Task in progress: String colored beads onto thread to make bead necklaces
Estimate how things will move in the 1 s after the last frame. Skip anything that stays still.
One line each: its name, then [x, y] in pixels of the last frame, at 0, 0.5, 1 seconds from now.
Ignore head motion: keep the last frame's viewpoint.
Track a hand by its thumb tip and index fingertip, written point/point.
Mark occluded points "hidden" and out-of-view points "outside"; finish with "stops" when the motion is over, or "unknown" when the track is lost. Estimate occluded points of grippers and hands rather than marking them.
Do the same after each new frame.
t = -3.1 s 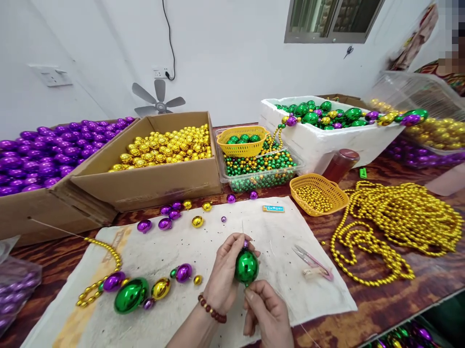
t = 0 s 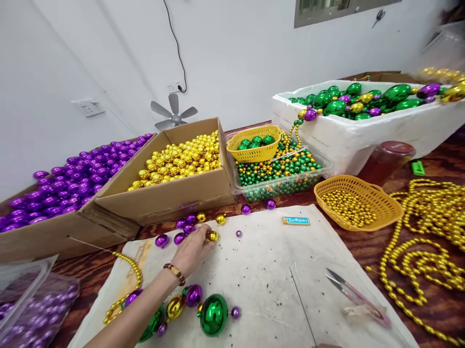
large gold bead: [233, 247] [269, 265] [282, 282]
long beading needle with thread: hidden [301, 264] [304, 254]

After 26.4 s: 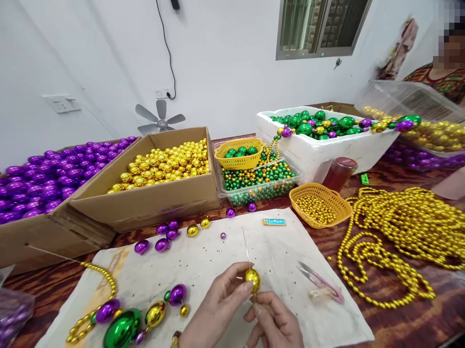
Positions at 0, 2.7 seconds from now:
large gold bead: [251, 280] [264, 300]
long beading needle with thread: [247, 251] [251, 268]
left hand: [250, 281]/[257, 270] [237, 232]/[242, 225]
right hand: [257, 300]/[251, 303] [273, 322]/[270, 336]

